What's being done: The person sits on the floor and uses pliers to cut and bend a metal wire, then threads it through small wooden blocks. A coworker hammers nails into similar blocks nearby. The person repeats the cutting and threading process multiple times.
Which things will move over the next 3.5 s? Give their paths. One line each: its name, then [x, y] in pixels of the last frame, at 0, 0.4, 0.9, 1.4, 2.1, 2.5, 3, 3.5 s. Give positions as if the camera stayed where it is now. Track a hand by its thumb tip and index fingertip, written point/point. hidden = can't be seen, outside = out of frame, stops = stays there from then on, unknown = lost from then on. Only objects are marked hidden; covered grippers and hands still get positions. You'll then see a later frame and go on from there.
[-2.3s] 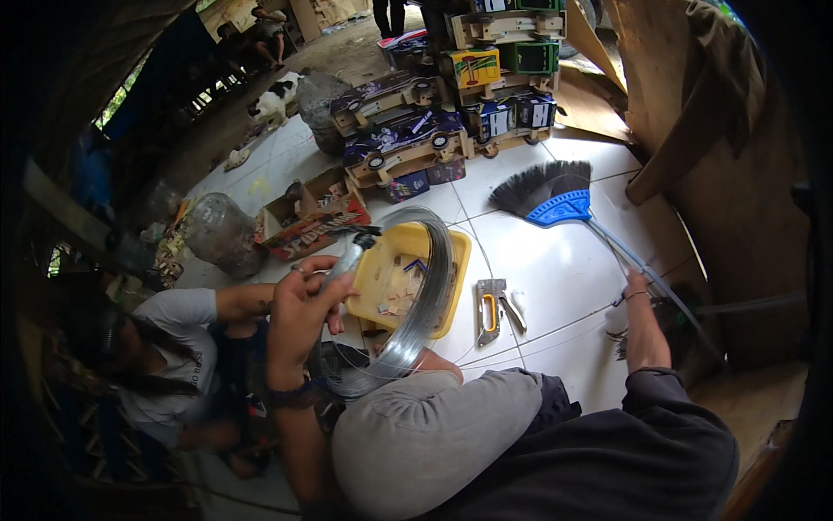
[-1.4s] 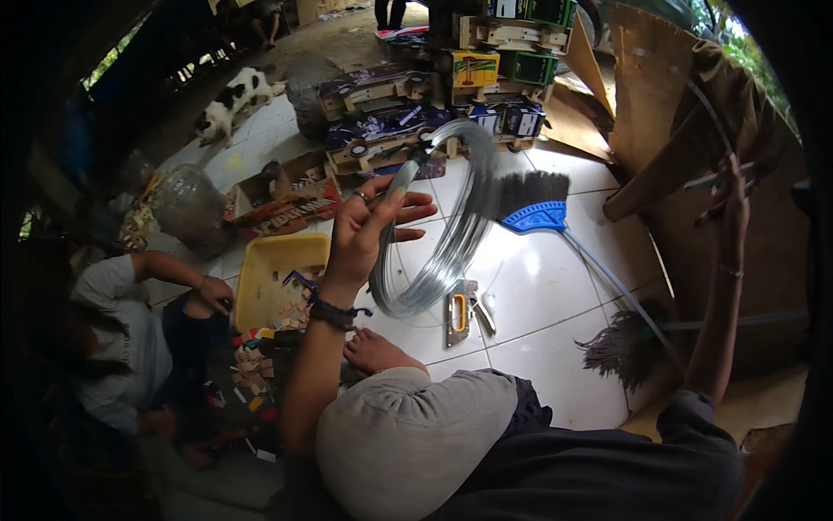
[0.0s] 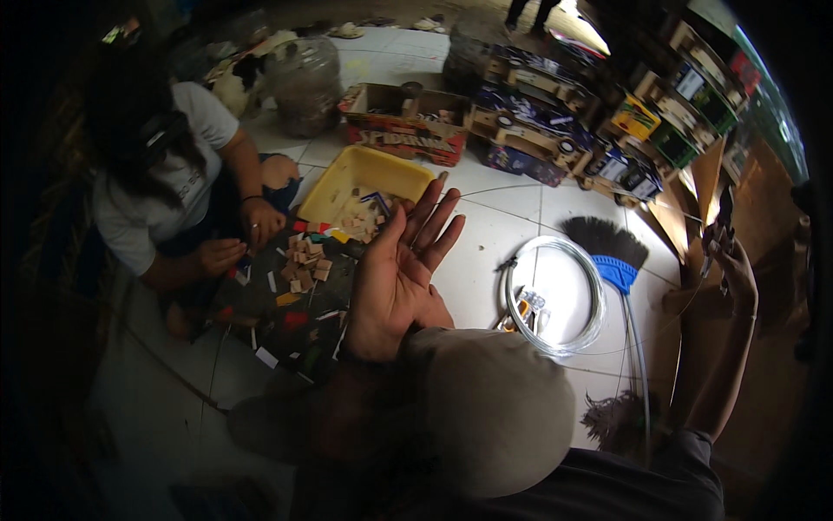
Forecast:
metal cutting pliers: [718, 234] [634, 172] [446, 114] [288, 227] [341, 287] [355, 294] stops
length of thin metal wire: [521, 186] [355, 240] [313, 200] [333, 310] [333, 335] [347, 331] [357, 340] [363, 346]
left hand: [396, 207]/[424, 194] [240, 296]/[207, 279] [239, 315]/[216, 280] [367, 330]/[366, 306] [314, 331]/[306, 306] [328, 327]/[320, 306] [337, 325]/[334, 310] [337, 325]/[337, 313]
right hand: [715, 241]/[712, 243] [633, 196]/[630, 195] [444, 134]/[424, 108] [283, 261]/[292, 248] [343, 305]/[357, 298] [361, 306]/[373, 300] [364, 308]/[367, 296] [369, 309]/[370, 298]

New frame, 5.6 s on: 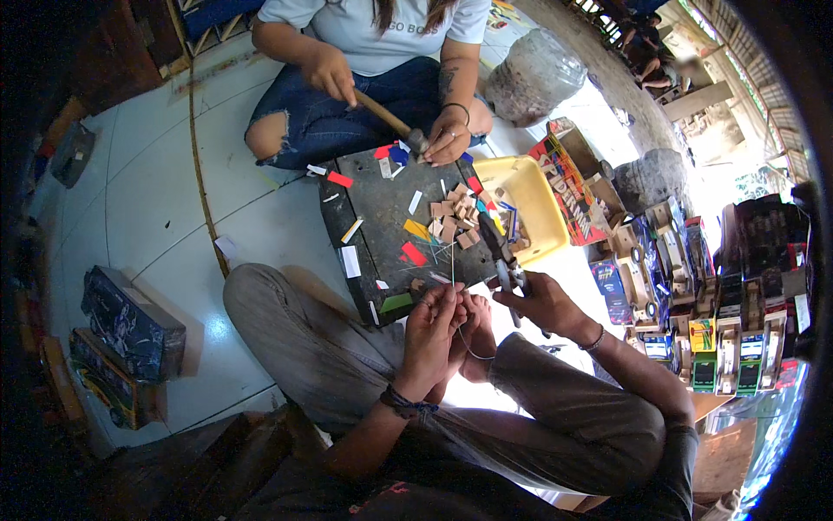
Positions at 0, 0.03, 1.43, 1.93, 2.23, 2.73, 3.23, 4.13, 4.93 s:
metal cutting pliers: [502, 264] [500, 265] [471, 288] [469, 289] [466, 287] [463, 280] [473, 278] [481, 256] [483, 293]
length of thin metal wire: [456, 319] [456, 318] [458, 332] [459, 334] [458, 332] [458, 320] [460, 324] [464, 334] [466, 340]
left hand: [450, 294]/[458, 287] [450, 294]/[457, 287] [446, 291]/[449, 283] [445, 290]/[445, 283] [443, 290]/[444, 285] [434, 289]/[446, 292] [450, 298]/[454, 294] [450, 303]/[459, 300] [446, 297]/[457, 306]
right hand: [498, 301]/[498, 292] [498, 295]/[501, 290] [482, 316]/[489, 300] [475, 314]/[483, 308] [470, 313]/[480, 306] [482, 295]/[492, 276] [469, 297]/[481, 304] [490, 274]/[488, 259] [496, 311]/[492, 297]

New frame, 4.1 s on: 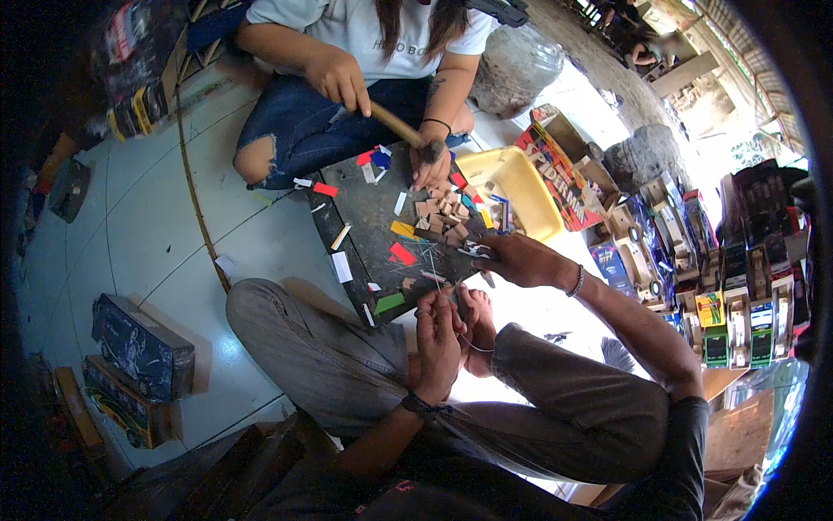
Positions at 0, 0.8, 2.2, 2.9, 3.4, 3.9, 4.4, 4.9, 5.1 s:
metal cutting pliers: [471, 250] [478, 287] [467, 289] [470, 286] [471, 281] [482, 258] [490, 280] [484, 289] [482, 293]
length of thin metal wire: [461, 328] [464, 334] [471, 340] [469, 329] [472, 324] [464, 316] [472, 328] [473, 341] [473, 342]
left hand: [444, 299]/[453, 295] [439, 293]/[452, 301] [442, 294]/[453, 295] [450, 295]/[461, 297] [460, 305]/[468, 301] [456, 301]/[466, 300] [452, 296]/[453, 299] stops
right hand: [482, 267]/[479, 252] [491, 303]/[487, 290] [480, 308]/[485, 301] [478, 306]/[489, 297] [488, 289]/[492, 274] [487, 270]/[488, 250] [495, 294]/[491, 274] [494, 305]/[489, 293] [496, 307]/[490, 295]

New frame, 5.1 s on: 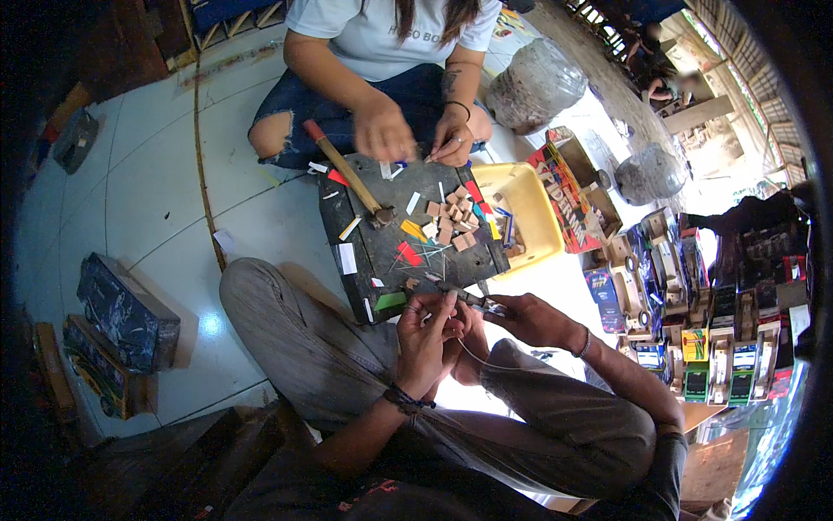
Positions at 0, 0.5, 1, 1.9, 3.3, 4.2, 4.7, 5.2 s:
metal cutting pliers: [482, 302] [483, 295] [475, 292] [470, 289] [468, 289] [474, 265] [487, 285] [476, 270]
length of thin metal wire: [469, 349] [472, 334] [470, 345] [469, 347] [468, 349] [465, 329] [444, 280] [442, 254]
left hand: [449, 298]/[446, 301] [453, 297]/[464, 296] [449, 297]/[457, 294] [449, 297]/[458, 295] [445, 300]/[455, 297] [433, 295]/[447, 298] [407, 264]/[428, 261] [413, 226]/[427, 223]
right hand: [493, 318]/[489, 305] [487, 309]/[490, 299] [482, 310]/[485, 301] [478, 310]/[480, 303] [472, 303]/[482, 289] [474, 287]/[473, 277] [496, 321]/[494, 301] [485, 296]/[480, 251]

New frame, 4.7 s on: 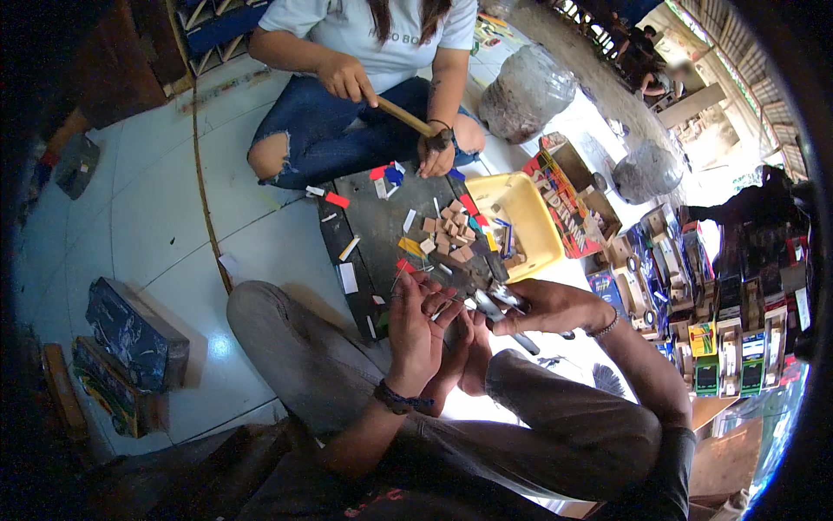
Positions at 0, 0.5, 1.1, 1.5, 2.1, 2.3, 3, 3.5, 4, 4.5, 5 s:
metal cutting pliers: [484, 297] [473, 282] [476, 281] [478, 291] [472, 297] [467, 297] [461, 298] [459, 302] [456, 302] [459, 308] [455, 315]
length of thin metal wire: [442, 294] [438, 269] [382, 254] [455, 317] [450, 352] [451, 351] [453, 358] [455, 360] [459, 362] [434, 324] [438, 329]
left hand: [406, 280]/[426, 276] [409, 243]/[423, 239] [375, 267]/[383, 249] [427, 300]/[435, 283] [438, 302]/[440, 288] [440, 304]/[441, 293] [439, 304]/[439, 296] [437, 306]/[435, 292] [436, 309]/[436, 298] [398, 297]/[411, 295] [412, 298]/[429, 302]
right hand: [494, 332]/[493, 311] [483, 307]/[475, 264] [494, 297]/[488, 265] [482, 311]/[479, 289] [480, 315]/[478, 290] [476, 317]/[475, 295] [471, 317]/[472, 302] [464, 323]/[463, 302] [465, 325]/[467, 299] [452, 331]/[448, 331] [448, 342]/[458, 332]

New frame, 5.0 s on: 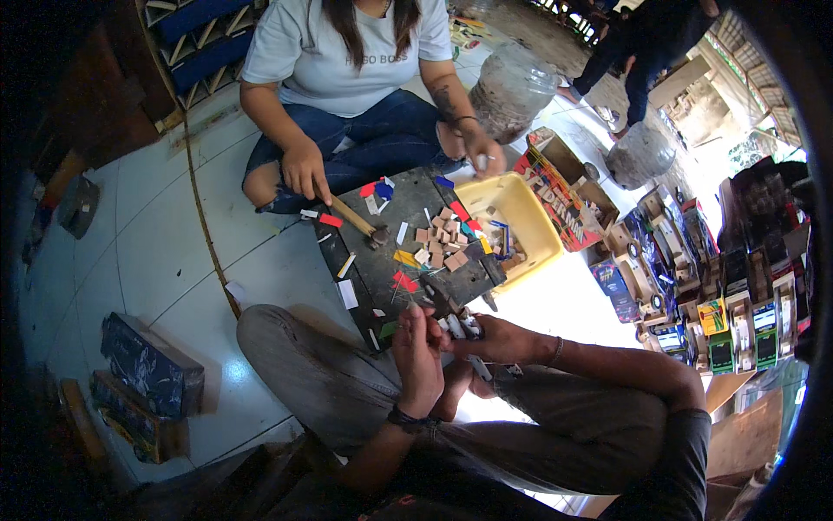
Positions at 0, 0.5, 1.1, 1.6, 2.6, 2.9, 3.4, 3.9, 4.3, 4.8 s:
metal cutting pliers: [456, 320] [470, 305] [461, 305] [456, 305] [455, 300] [470, 298] [456, 317] [476, 279] [465, 305] [459, 300]
length of thin metal wire: [440, 336] [455, 351] [458, 357] [459, 359] [465, 347] [432, 319] [413, 320] [463, 366] [449, 363] [452, 369]
left hand: [410, 309]/[428, 311] [431, 308]/[430, 304] [438, 311]/[437, 304] [435, 311]/[433, 304] [415, 310]/[417, 306] [375, 297]/[375, 286] [362, 298]/[362, 284] [418, 308]/[428, 300] [429, 304]/[436, 291] [435, 307]/[444, 301]
right hand: [450, 347]/[462, 337] [477, 325]/[475, 319] [471, 325]/[470, 311] [463, 326]/[463, 310] [461, 326]/[458, 307] [479, 327]/[479, 315] [464, 337]/[463, 326] [471, 305]/[480, 319] [471, 325]/[466, 309] [464, 319]/[463, 308]

